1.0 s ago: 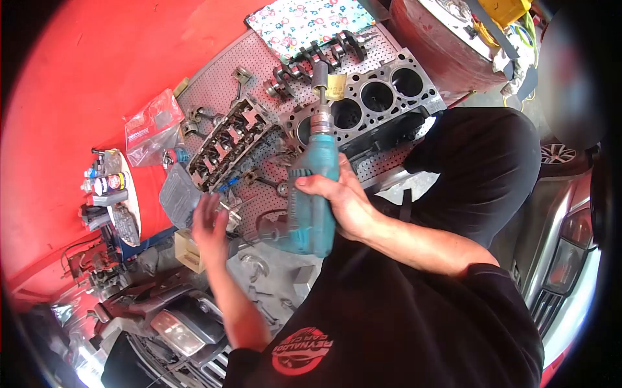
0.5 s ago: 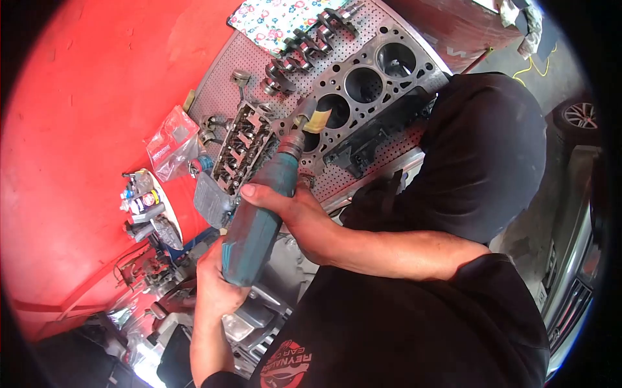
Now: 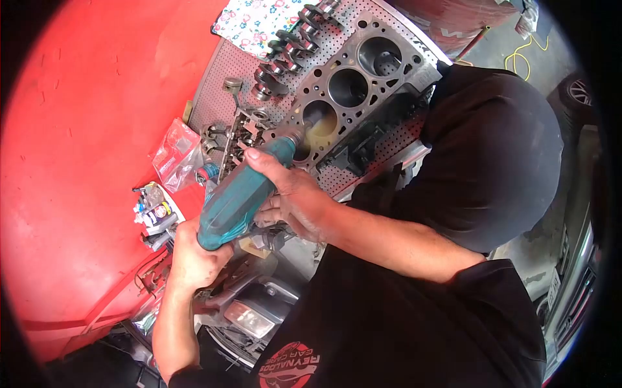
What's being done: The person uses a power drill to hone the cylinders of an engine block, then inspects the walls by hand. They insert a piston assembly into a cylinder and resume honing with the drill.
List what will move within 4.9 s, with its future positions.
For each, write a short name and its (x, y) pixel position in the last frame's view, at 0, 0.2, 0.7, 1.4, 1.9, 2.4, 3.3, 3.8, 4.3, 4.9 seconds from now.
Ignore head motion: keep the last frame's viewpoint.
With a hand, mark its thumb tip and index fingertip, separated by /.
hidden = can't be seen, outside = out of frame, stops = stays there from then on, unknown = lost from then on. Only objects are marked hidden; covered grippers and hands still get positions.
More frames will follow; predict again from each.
teal power drill with honing attachment: (247, 189) (249, 176) (243, 167) (243, 154) (261, 153) (262, 146) (274, 139) (285, 137) (295, 129) (295, 129)
left hand: (227, 243)/(231, 223) (227, 231)/(233, 212) (216, 220)/(221, 204) (211, 205)/(219, 191) (230, 207)/(236, 190) (231, 196)/(237, 181) (248, 181)/(250, 167) (267, 176)/(267, 163) (279, 165)/(280, 152) (277, 170)/(277, 151)
right hand: (254, 148)/(240, 176) (263, 132)/(244, 161) (264, 125)/(239, 155) (267, 117)/(240, 145) (276, 126)/(252, 149) (278, 120)/(253, 147) (293, 115)/(263, 139) (298, 118)/(268, 140) (309, 114)/(276, 133) (307, 114)/(277, 135)

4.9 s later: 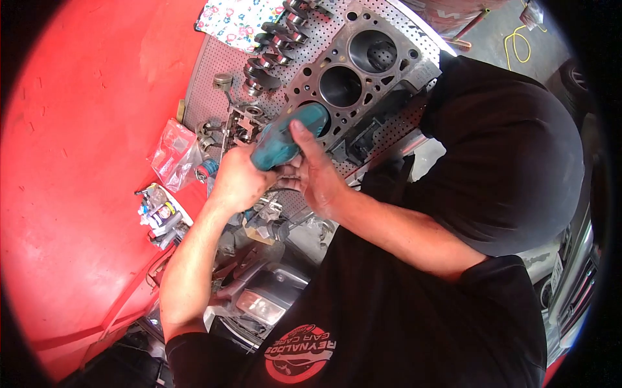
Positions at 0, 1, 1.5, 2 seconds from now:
teal power drill with honing attachment: (288, 136) (246, 176) (242, 180) (256, 167)
left hand: (272, 178)/(271, 157) (223, 228)/(227, 208) (223, 233)/(227, 211) (236, 216)/(237, 200)
right hand: (298, 123)/(270, 143) (268, 150)/(235, 180) (264, 155)/(235, 182) (280, 141)/(247, 168)

